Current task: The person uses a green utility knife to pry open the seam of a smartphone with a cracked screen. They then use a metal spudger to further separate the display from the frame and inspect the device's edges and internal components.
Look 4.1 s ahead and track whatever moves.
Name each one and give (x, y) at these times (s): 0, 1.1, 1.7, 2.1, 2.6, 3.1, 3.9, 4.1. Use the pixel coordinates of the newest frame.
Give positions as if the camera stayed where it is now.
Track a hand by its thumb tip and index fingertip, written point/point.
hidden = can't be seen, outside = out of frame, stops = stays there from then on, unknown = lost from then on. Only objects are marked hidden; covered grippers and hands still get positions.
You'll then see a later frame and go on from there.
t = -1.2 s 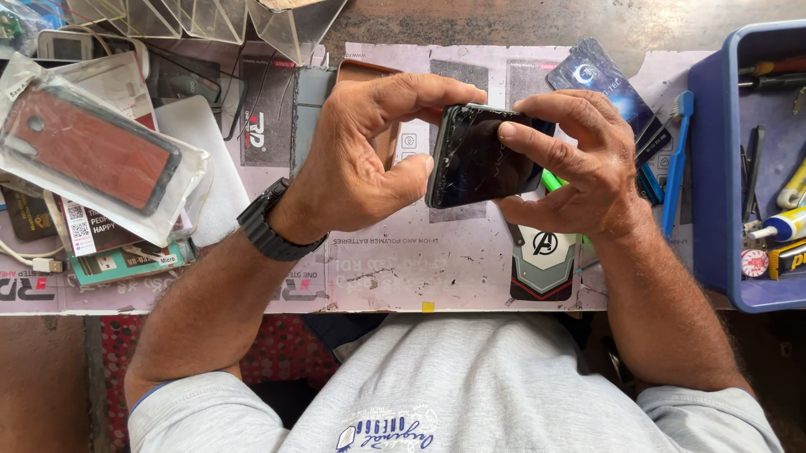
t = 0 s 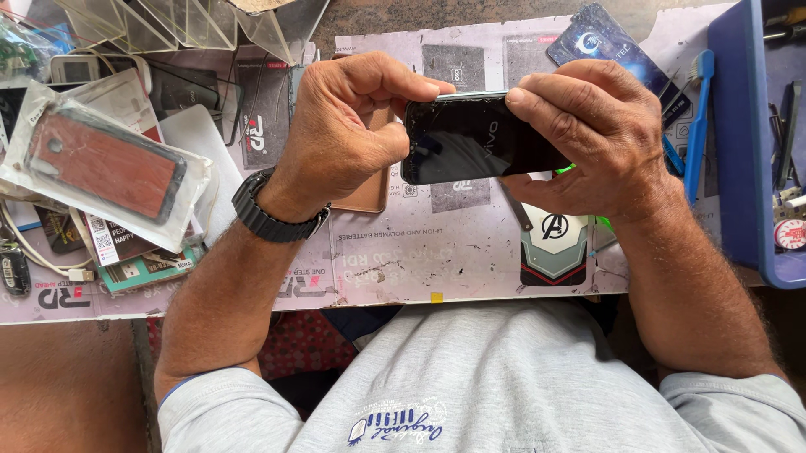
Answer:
smartphone with cracked screen: (489, 137) (490, 151) (492, 156) (501, 145) (490, 148) (486, 153) (495, 118) (483, 117)
left hand: (404, 127)/(432, 99) (409, 123)/(423, 117) (424, 170)/(470, 136) (427, 177)/(486, 145) (430, 178)/(477, 149) (433, 173)/(470, 152) (459, 197)/(454, 37) (455, 169)/(444, 36)
right hand: (499, 144)/(505, 93) (502, 162)/(505, 104) (508, 148)/(506, 114) (510, 149)/(502, 124) (511, 149)/(488, 138) (506, 151)/(484, 143) (510, 166)/(517, 104) (502, 179)/(499, 107)

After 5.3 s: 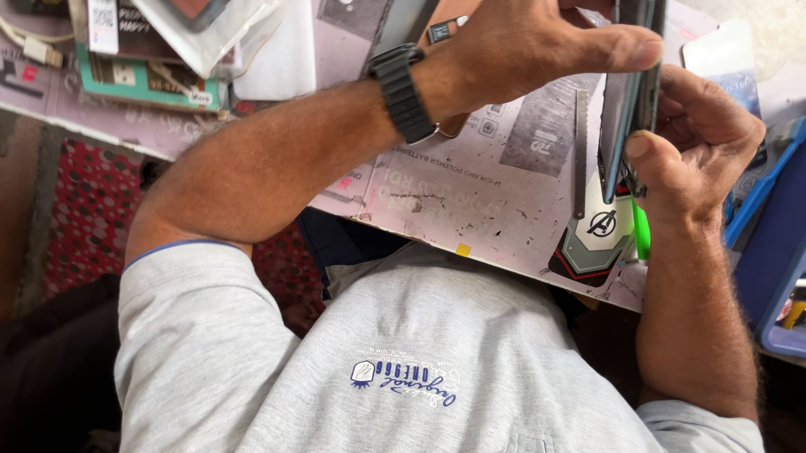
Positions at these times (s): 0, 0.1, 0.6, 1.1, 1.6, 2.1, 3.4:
smartphone with cracked screen: (630, 91) (624, 88) (626, 96) (646, 105) (660, 91) (732, 87) (669, 83)
left hand: (639, 65)/(645, 26) (634, 58)/(639, 26) (639, 47)/(640, 35) (608, 64)/(628, 53) (667, 53)/(671, 3) (644, 90)/outside (665, 108)/(693, 10)
right hand: (637, 135)/(648, 74) (632, 133)/(643, 75) (634, 128)/(636, 77) (655, 129)/(653, 79) (664, 141)/(666, 80) (798, 117)/(666, 101) (640, 142)/(688, 51)

